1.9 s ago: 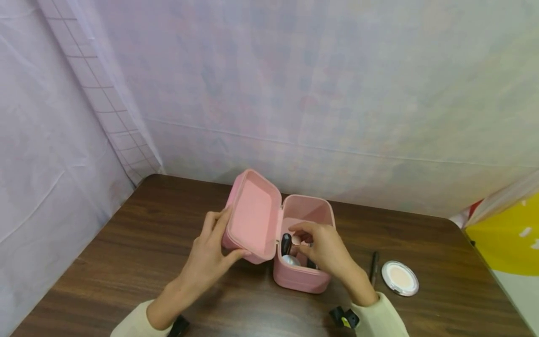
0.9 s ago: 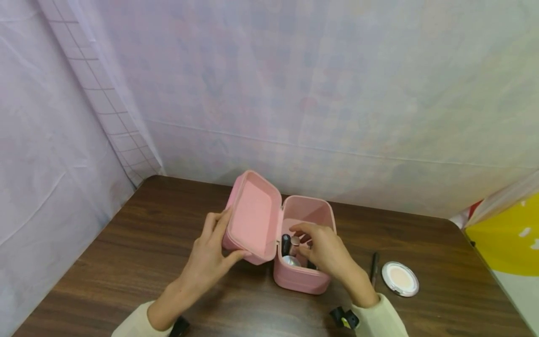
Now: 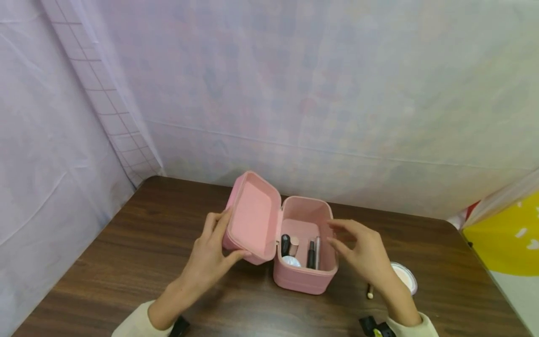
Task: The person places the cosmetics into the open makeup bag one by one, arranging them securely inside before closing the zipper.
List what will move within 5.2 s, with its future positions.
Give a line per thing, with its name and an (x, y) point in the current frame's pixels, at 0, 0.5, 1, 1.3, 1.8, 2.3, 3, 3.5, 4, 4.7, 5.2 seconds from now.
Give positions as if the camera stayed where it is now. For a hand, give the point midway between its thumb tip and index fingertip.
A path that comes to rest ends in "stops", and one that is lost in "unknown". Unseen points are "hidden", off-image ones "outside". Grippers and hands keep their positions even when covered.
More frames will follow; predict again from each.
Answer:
round powder compact: (405, 278) (405, 278) (405, 278) (405, 278) (405, 278) (397, 277) (396, 277) (392, 270) (381, 249) (352, 228) (329, 219)
right hand: (335, 229) (378, 240) (395, 254) (402, 261) (400, 270) (400, 273) (397, 275) (394, 267) (383, 248) (355, 226) (334, 218)

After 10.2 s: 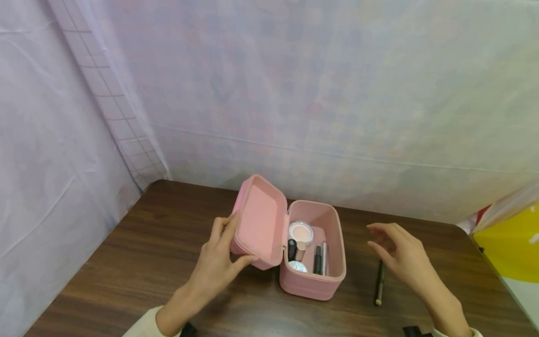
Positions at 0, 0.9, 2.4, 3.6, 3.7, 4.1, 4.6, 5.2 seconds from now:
slim dark makeup brush: (381, 282) (381, 282) (382, 282) (373, 252) (369, 249) (355, 234) (339, 229) (324, 231)
right hand: (374, 234) (389, 264) (383, 271) (374, 237) (372, 233) (361, 220) (344, 214) (332, 215)

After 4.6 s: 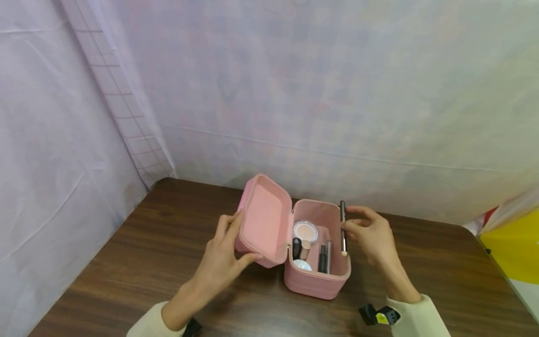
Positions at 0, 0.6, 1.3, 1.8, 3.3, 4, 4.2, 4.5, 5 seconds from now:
slim dark makeup brush: (344, 227) (329, 229) (323, 231) (321, 234) (317, 255) stops
right hand: (349, 214) (336, 215) (329, 213) (327, 216) (333, 232) (339, 216) (344, 218) (352, 226) (354, 227)

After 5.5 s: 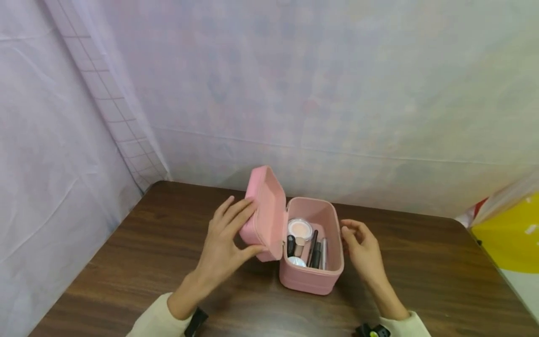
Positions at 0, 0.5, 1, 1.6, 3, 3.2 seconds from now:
pink makeup case: (296, 236) (305, 234) (307, 233) (313, 239) stops
left hand: (271, 226) (293, 216) (301, 220) (316, 231) (288, 246) (288, 245)
right hand: (348, 222) (349, 223) (350, 215) (348, 215) (342, 207) (341, 200)

